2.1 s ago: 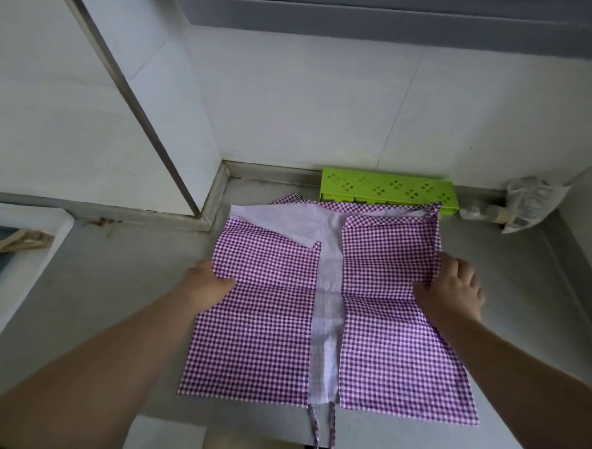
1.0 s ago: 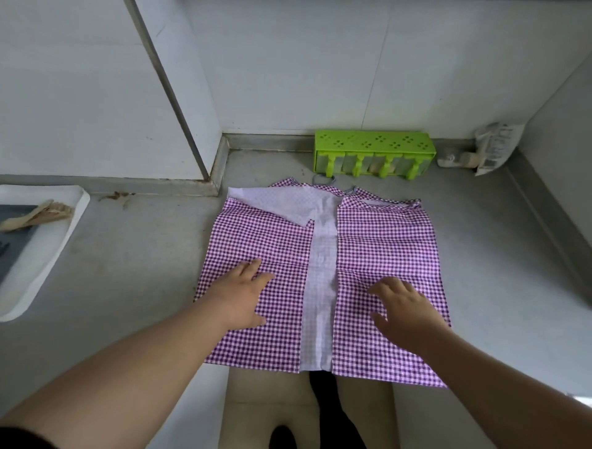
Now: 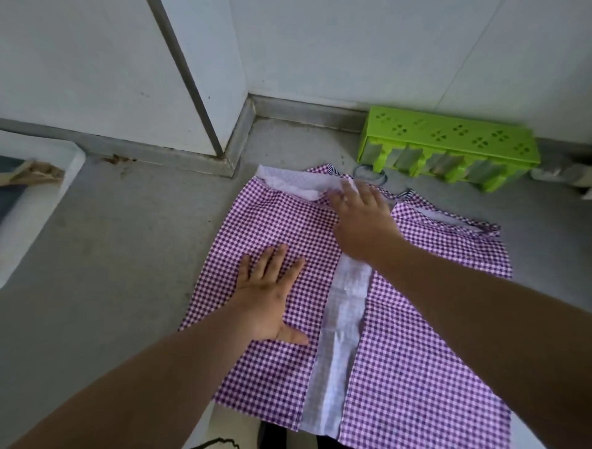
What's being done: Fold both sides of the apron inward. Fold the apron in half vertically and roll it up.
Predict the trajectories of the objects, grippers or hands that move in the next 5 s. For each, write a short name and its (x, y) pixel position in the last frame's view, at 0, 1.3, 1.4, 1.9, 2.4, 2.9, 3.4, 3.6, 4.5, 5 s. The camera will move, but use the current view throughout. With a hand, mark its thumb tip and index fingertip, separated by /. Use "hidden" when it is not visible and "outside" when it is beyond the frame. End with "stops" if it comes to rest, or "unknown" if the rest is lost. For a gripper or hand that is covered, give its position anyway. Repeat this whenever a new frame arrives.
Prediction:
purple checkered apron: (347, 301) (350, 322) (350, 327) (346, 358) (360, 283) (352, 277) (351, 277) (354, 275) (349, 270) (353, 267)
left hand: (308, 335)/(298, 253) (227, 383)/(252, 369) (218, 384)/(239, 377) (226, 326)/(214, 338) (272, 199)/(264, 197) (336, 282)/(344, 229) (342, 282)/(333, 225) (343, 284)/(336, 225) (359, 276)/(352, 214) (302, 239)/(277, 200)
right hand: (339, 221)/(334, 185) (420, 436)/(404, 412) (425, 438)/(408, 412) (455, 409)/(452, 390) (445, 244)/(449, 237) (384, 264)/(378, 224) (367, 233)/(359, 235) (382, 189)/(380, 204) (362, 257)/(363, 223) (361, 253)/(364, 217)

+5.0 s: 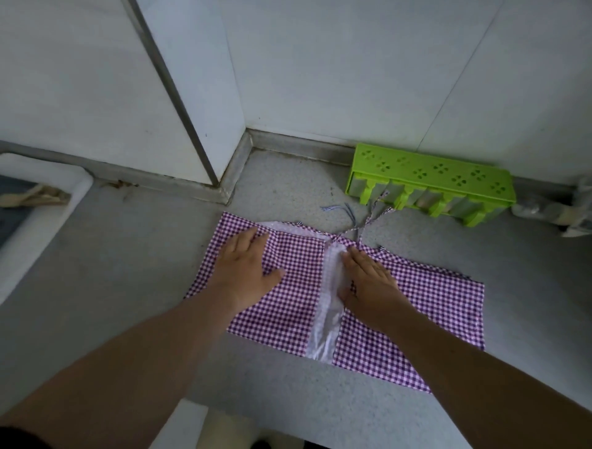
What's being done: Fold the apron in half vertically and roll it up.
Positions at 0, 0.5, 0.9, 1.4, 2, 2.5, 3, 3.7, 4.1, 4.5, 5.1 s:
purple checkered apron: (333, 296) (332, 308) (293, 323) (297, 329) (343, 341) (351, 334) (349, 335) (351, 336) (351, 337) (350, 335) (346, 336)
left hand: (284, 267)/(263, 229) (228, 304)/(209, 290) (179, 311)/(182, 305) (221, 286)/(224, 273) (337, 366)/(345, 323) (319, 372)/(326, 294) (324, 376)/(327, 297) (323, 377)/(326, 297) (323, 378)/(326, 298) (323, 376)/(327, 296) (301, 380)/(311, 301)
right hand: (340, 283)/(346, 248) (334, 331)/(354, 290) (329, 347)/(352, 305) (354, 351)/(366, 318) (398, 335)/(397, 312) (327, 353)/(325, 310) (369, 324)/(384, 290) (420, 287)/(411, 286) (422, 277)/(419, 269) (378, 318)/(384, 286) (372, 327)/(368, 298)

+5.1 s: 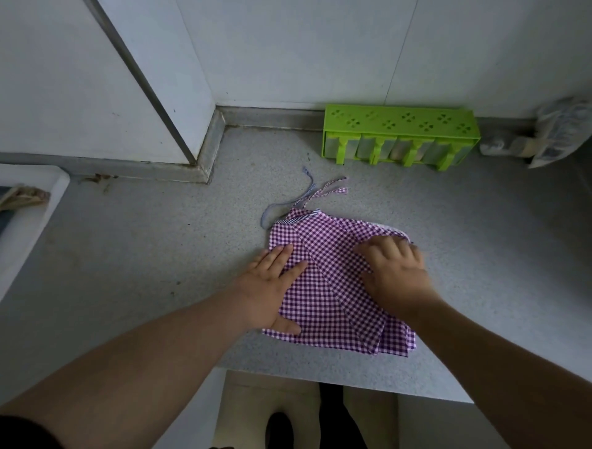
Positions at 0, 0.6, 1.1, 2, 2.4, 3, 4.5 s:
purple checkered apron: (339, 282) (341, 278) (341, 270) (340, 259) (342, 256) (345, 255) (347, 255)
left hand: (302, 328)/(303, 258) (267, 330)/(298, 291) (287, 279)/(287, 281) (287, 245)/(275, 243) (286, 246)/(276, 244) (270, 252)/(273, 228) (303, 260)/(298, 236)
right hand: (361, 269)/(355, 245) (344, 337)/(340, 299) (361, 310)/(357, 282) (351, 243)/(349, 222) (359, 225)/(355, 223) (316, 255)/(314, 224) (310, 221)/(302, 211)

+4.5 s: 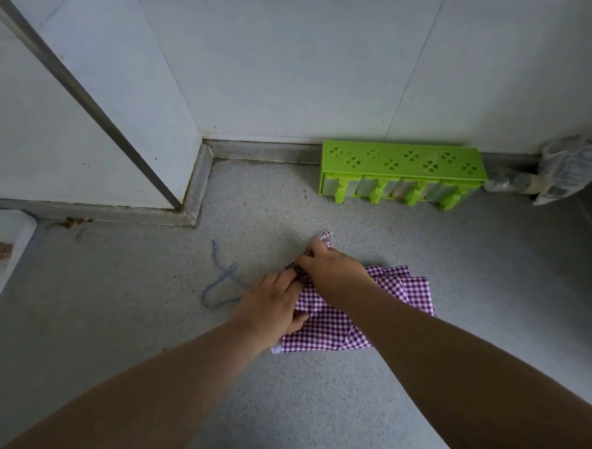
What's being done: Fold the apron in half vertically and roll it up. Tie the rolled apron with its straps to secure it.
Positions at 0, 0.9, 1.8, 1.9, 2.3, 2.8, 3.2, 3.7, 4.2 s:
purple checkered apron: (352, 310) (349, 312) (343, 319) (343, 318) (343, 315) (354, 313) (351, 315) (336, 302) (337, 315)
left hand: (303, 316)/(296, 286) (297, 320)/(291, 294) (297, 327)/(289, 298) (296, 329)/(288, 300) (295, 322)/(289, 293) (300, 300)/(298, 262) (282, 272)/(287, 269) (252, 247)/(270, 293) (261, 251)/(287, 265)
right hand: (310, 273)/(300, 261) (312, 265)/(304, 263) (308, 274)/(303, 268) (312, 276)/(307, 271) (335, 273)/(322, 264) (303, 344)/(314, 301) (311, 321)/(315, 313) (351, 249)/(341, 248) (357, 269)/(345, 261)

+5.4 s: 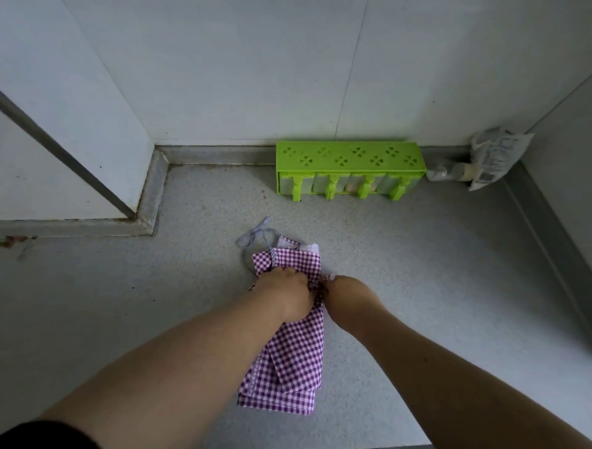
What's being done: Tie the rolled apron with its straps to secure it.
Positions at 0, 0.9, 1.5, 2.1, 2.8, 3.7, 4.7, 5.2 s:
purple checkered apron: (289, 333) (286, 330) (289, 329) (289, 328) (276, 335) (281, 338) stops
left hand: (315, 286)/(298, 281) (324, 295)/(325, 297) (324, 284)/(327, 279) (328, 281)/(319, 285) (320, 288)/(311, 288) (322, 276)/(315, 277) (327, 281)/(318, 287) (321, 275)/(312, 279)
right hand: (327, 287)/(329, 287) (322, 273)/(330, 279) (319, 270)/(326, 288) (335, 279)/(328, 278) (318, 280)/(325, 280) (304, 298)/(322, 281) (323, 290)/(330, 303) (332, 301)/(329, 307)

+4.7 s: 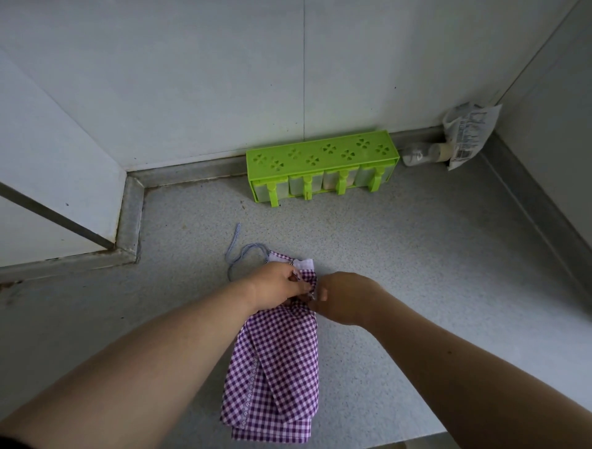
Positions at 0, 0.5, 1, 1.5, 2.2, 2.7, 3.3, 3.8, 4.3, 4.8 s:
purple checkered apron: (276, 350) (276, 350) (287, 357) (289, 360) (289, 358) (289, 358) (295, 361) (303, 360) (302, 360) (301, 364)
left hand: (312, 284)/(305, 291) (306, 279)/(297, 284) (309, 279)/(308, 286) (310, 294)/(313, 297) (312, 294)/(306, 287) (308, 295)/(303, 287) (305, 291)/(311, 294) (312, 292)/(311, 296) (302, 281)/(302, 287) (305, 294)/(305, 282)
right hand: (308, 294)/(319, 305) (319, 304)/(318, 310) (315, 306)/(315, 306) (324, 289)/(324, 315) (317, 294)/(304, 287) (313, 290)/(307, 291) (317, 295)/(319, 293) (319, 297)/(326, 300) (319, 303)/(330, 308) (318, 298)/(318, 285)

